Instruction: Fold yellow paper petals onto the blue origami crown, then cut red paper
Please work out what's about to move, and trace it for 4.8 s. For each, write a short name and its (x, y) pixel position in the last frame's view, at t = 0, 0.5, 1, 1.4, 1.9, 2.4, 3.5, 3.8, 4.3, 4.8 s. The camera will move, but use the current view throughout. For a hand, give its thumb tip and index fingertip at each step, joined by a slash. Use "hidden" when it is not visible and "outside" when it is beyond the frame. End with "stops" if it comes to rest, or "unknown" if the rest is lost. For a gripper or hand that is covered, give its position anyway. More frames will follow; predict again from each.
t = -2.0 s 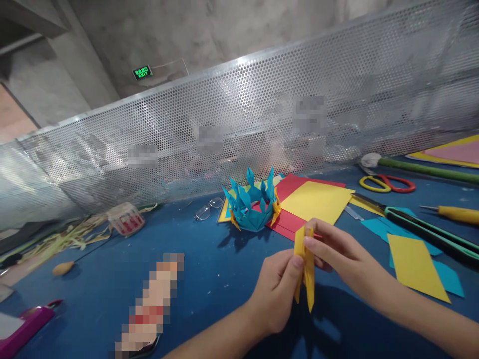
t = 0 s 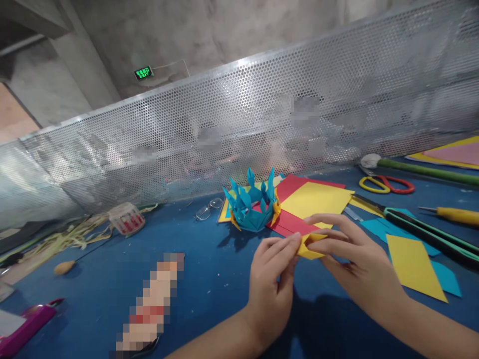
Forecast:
folded yellow paper petal: (310, 246) (298, 252) (297, 249) (299, 251) (300, 243) (293, 247) (286, 248) stops
left hand: (296, 256)/(311, 237) (291, 249)/(305, 239) (292, 246)/(303, 244) (294, 247)/(301, 245) (292, 245)/(302, 244) (288, 241)/(301, 251) (290, 244)/(287, 253) (291, 251)/(287, 254) stops
right hand: (320, 241)/(309, 258) (303, 242)/(300, 246) (301, 240)/(302, 248) (305, 247)/(302, 251) (306, 242)/(306, 247) (304, 244)/(294, 247) (298, 249)/(295, 253) (297, 245)/(298, 252) (300, 248)/(302, 257) (296, 249)/(298, 255)

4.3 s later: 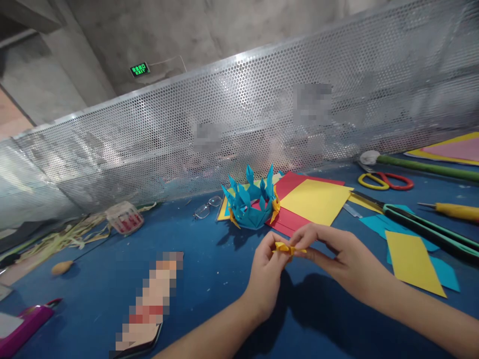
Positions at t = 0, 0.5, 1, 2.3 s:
folded yellow paper petal: (287, 249) (286, 248) (285, 245) (300, 253)
left hand: (294, 249)/(286, 253) (292, 249)/(285, 251) (302, 251)/(292, 251) (305, 243)/(305, 256)
right hand: (299, 246)/(301, 255) (296, 246)/(298, 252) (297, 239)/(301, 246) (300, 228)/(301, 241)

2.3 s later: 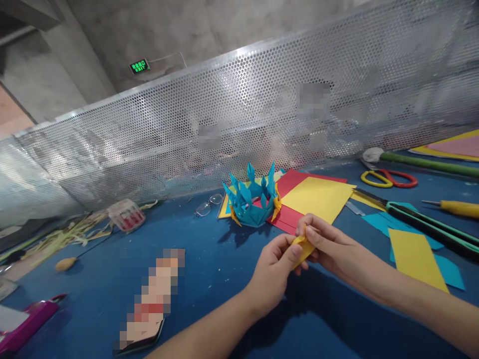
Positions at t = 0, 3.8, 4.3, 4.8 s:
folded yellow paper petal: (302, 250) (289, 242) (277, 234) hidden
yellow hot glue gun: hidden hidden (391, 177) (358, 208)
left hand: (307, 241)/(308, 253) (289, 232)/(289, 227) (274, 224)/(277, 220) unknown

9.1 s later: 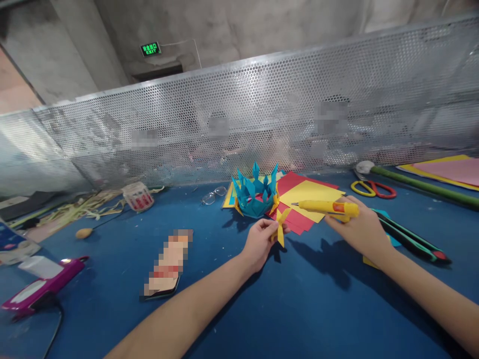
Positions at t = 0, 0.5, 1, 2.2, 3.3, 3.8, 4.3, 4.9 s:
folded yellow paper petal: (281, 225) (280, 224) (288, 225) (284, 221) (287, 224) stops
yellow hot glue gun: (333, 208) (421, 184) (412, 210) (431, 222) stops
left hand: (277, 216)/(279, 214) (276, 215)/(278, 213) (281, 218)/(284, 215) (280, 220)/(280, 216) (289, 226)/(287, 223) (290, 227)/(287, 227) (280, 218)/(280, 214) (279, 218)/(281, 215)
right hand: (322, 209)/(325, 201) (405, 189)/(416, 195) (394, 186)/(403, 172) (294, 235)/(289, 226) (294, 234)/(287, 228) (296, 231)/(291, 225) (291, 235)/(291, 232) (293, 238)/(289, 227)

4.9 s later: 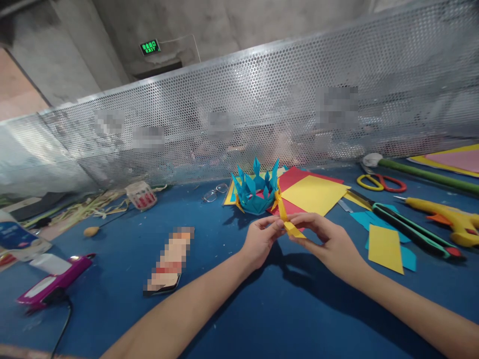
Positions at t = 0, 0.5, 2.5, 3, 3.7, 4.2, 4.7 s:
folded yellow paper petal: (288, 222) (288, 226) (293, 226) (293, 226) (293, 228) (292, 230) (290, 232)

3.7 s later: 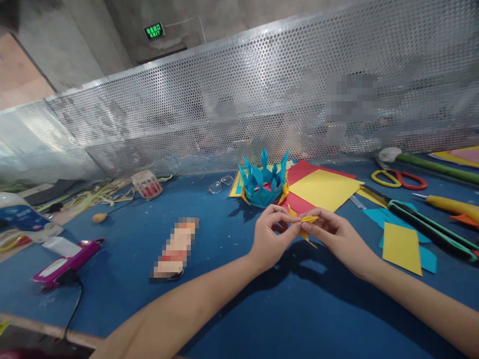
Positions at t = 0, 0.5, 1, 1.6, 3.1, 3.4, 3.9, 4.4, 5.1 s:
folded yellow paper petal: (303, 222) (302, 224) (301, 226) (290, 216) (288, 212) (296, 216) (309, 217) (311, 214) (313, 211)
left hand: (304, 223)/(302, 224) (303, 224)/(300, 224) (305, 222)/(299, 224) (287, 209)/(288, 208) (284, 206)/(285, 205) (293, 210)/(293, 214) (294, 209)/(292, 218) (318, 237)/(313, 230) (358, 328)/(338, 332)
right hand: (300, 219)/(298, 224) (305, 218)/(299, 223) (303, 220)/(299, 224) (302, 224)/(301, 211) (313, 211)/(314, 203) (302, 219)/(296, 213) (306, 211)/(300, 211) (311, 208)/(303, 207) (313, 205)/(307, 205)

